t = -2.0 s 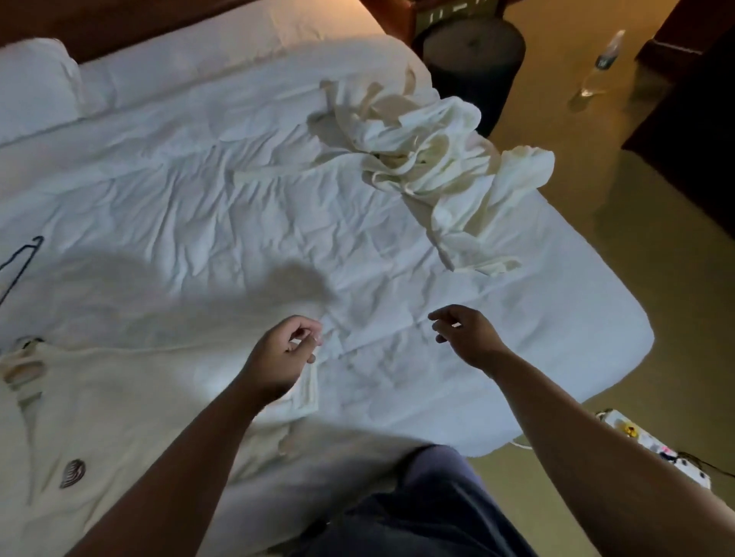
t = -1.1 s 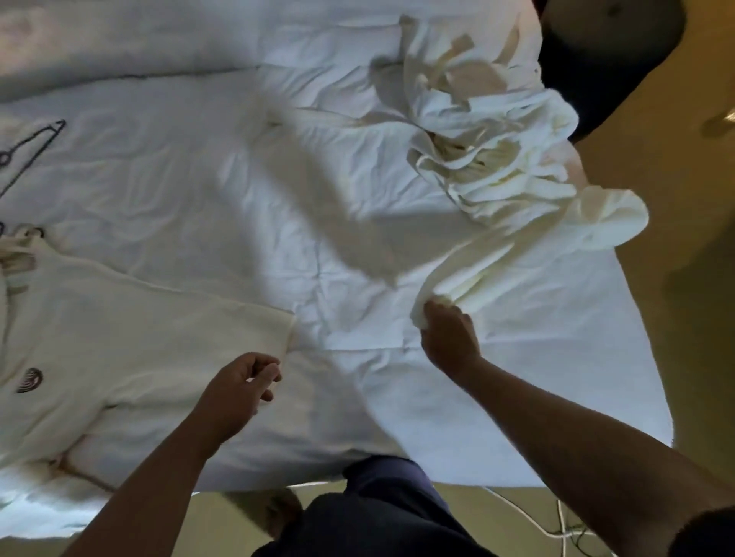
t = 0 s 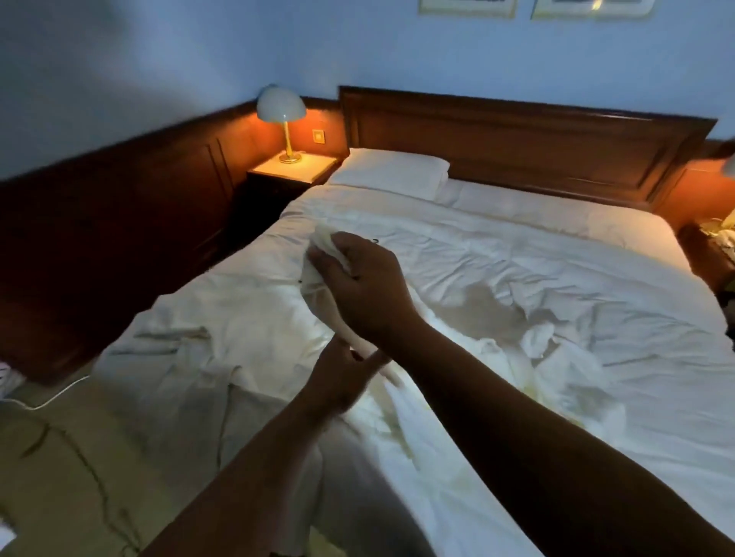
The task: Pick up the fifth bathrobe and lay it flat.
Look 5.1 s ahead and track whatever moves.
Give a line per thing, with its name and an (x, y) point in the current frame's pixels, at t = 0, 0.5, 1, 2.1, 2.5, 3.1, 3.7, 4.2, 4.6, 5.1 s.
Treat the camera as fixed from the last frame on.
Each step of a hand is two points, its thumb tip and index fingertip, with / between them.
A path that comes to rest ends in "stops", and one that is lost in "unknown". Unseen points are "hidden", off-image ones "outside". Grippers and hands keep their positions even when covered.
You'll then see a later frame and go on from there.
white bathrobe with chest emblem: (471, 425) (370, 364) (352, 333) (103, 27) outside outside outside outside outside outside
left hand: (392, 350)/(374, 347) (223, 311)/(234, 309) (283, 229)/(291, 228) unknown
right hand: (315, 247)/(326, 271) (267, 381)/(295, 329) (435, 364)/(441, 360) unknown

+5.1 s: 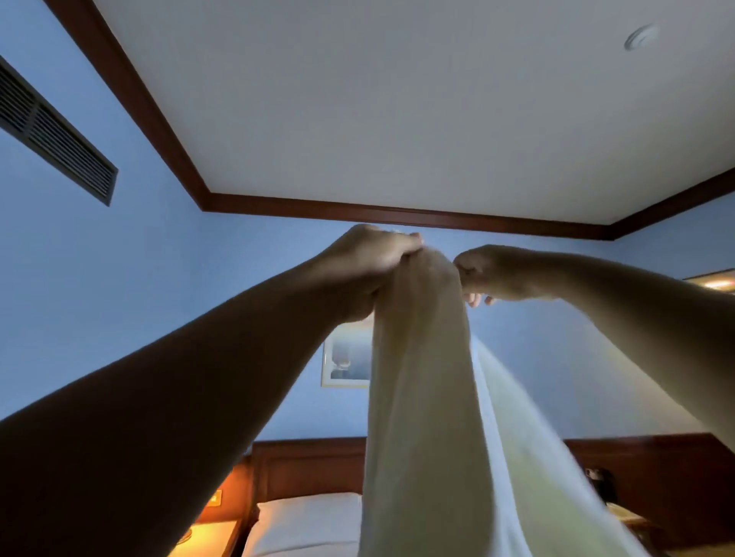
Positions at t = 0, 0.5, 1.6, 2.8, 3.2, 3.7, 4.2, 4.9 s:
white bathrobe with chest emblem: (448, 431) (465, 432) (515, 385) (442, 524) outside outside outside outside
left hand: (417, 245)/(423, 265) (436, 236)/(448, 239) (478, 273)/(456, 283) (401, 310)/(375, 295) (396, 380)/(380, 380) (380, 411)/(382, 419) outside outside
right hand: (448, 282)/(465, 297) (460, 280)/(461, 287) (541, 233)/(581, 233) (542, 311)/(537, 323) (526, 383)/(528, 392) outside (459, 522)/(465, 531) outside

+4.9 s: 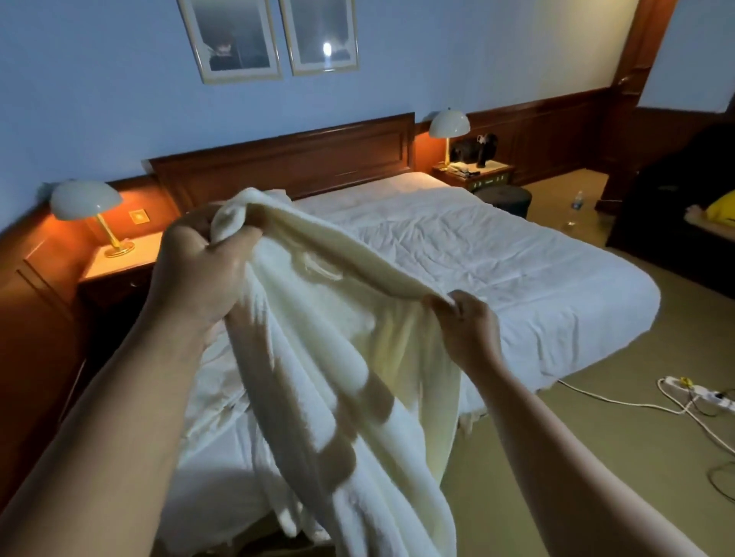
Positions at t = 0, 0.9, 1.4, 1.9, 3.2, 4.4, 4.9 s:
white bathrobe with chest emblem: (350, 385) (349, 432) (356, 420) (362, 408) (415, 419) (393, 471) (395, 465)
left hand: (256, 224)/(263, 225) (280, 306)/(286, 299) unknown
right hand: (432, 298)/(450, 323) (338, 319)/(348, 301) (374, 404)/(383, 339) (378, 368)/(383, 320) (423, 307)/(430, 320) (468, 342)/(473, 361) (465, 345)/(471, 354)

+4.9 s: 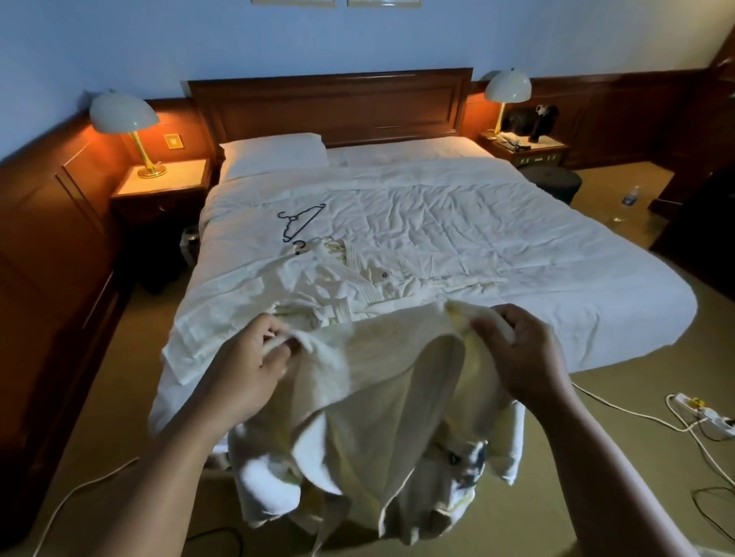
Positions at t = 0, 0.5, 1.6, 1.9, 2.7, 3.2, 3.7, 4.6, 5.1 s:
white bathrobe with chest emblem: (379, 419) (391, 434) (377, 424) (392, 454) (412, 369) (403, 270) (351, 217) (362, 271) (357, 287)
left hand: (294, 342)/(292, 339) (300, 419)/(283, 393) (312, 334)/(318, 321) (355, 402)/(331, 400) (369, 283)/(355, 280) (350, 220)/(342, 210) (303, 136)/(294, 121) (377, 288)/(372, 285) (397, 288)/(390, 288)
right hand: (475, 316)/(479, 327) (495, 314)/(499, 324) (473, 338)/(473, 358) (445, 389)/(458, 392) (480, 282)/(488, 292) (463, 191)/(459, 183) (369, 137)/(379, 110) (438, 265)/(435, 265) (471, 255)/(471, 241)

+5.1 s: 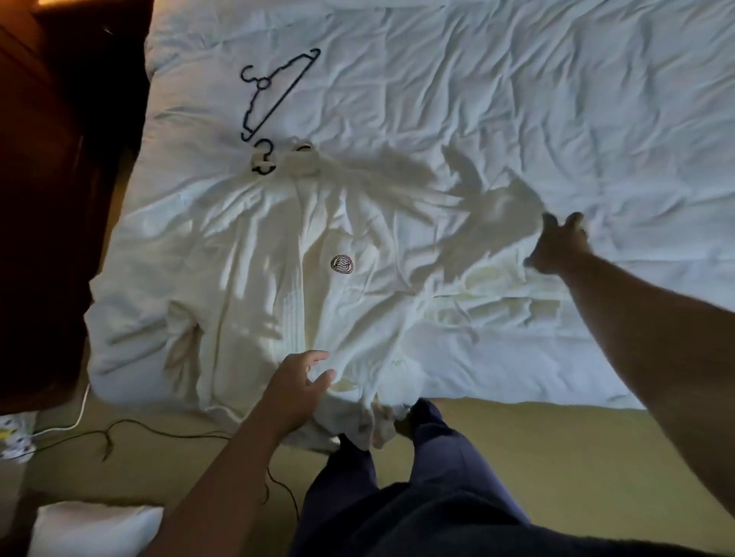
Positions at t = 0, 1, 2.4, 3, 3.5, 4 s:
white bathrobe with chest emblem: (304, 293) (295, 321) (306, 310) (312, 309) (312, 315) (321, 308)
left hand: (332, 371)/(329, 354) (281, 426)/(289, 411) (345, 373)/(315, 361) (283, 383)/(279, 391) (298, 403)/(295, 400) (271, 397)/(271, 397)
right hand: (529, 264)/(545, 224) (472, 421)/(487, 416) (437, 369)/(427, 387) (444, 353)/(437, 353) (683, 231)/(671, 255) (588, 240)/(645, 252)

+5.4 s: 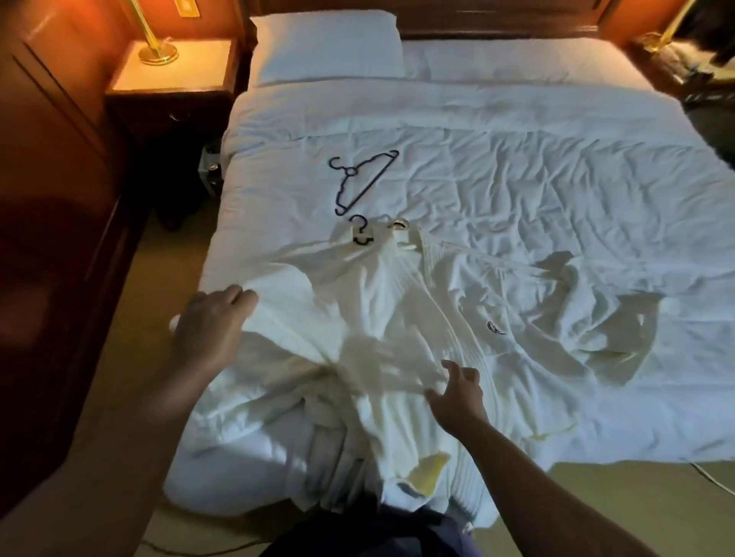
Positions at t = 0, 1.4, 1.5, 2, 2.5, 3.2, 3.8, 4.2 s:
white bathrobe with chest emblem: (419, 356) (440, 377) (438, 377) (427, 373) (445, 381) (436, 381) (424, 388) (418, 370)
left hand: (221, 327)/(239, 315) (363, 452)/(362, 434) (363, 457)/(362, 438) (351, 468)/(347, 458) (394, 502)/(386, 489) (410, 467)/(383, 458) (398, 442)/(390, 454) (391, 446)/(392, 456)
right hand: (427, 390)/(443, 365) (513, 436)/(515, 448) (527, 441)/(536, 445) (526, 508)/(533, 536) (592, 530)/(606, 544) (588, 532)/(583, 501) (467, 550)/(462, 529) (408, 486)/(433, 469)

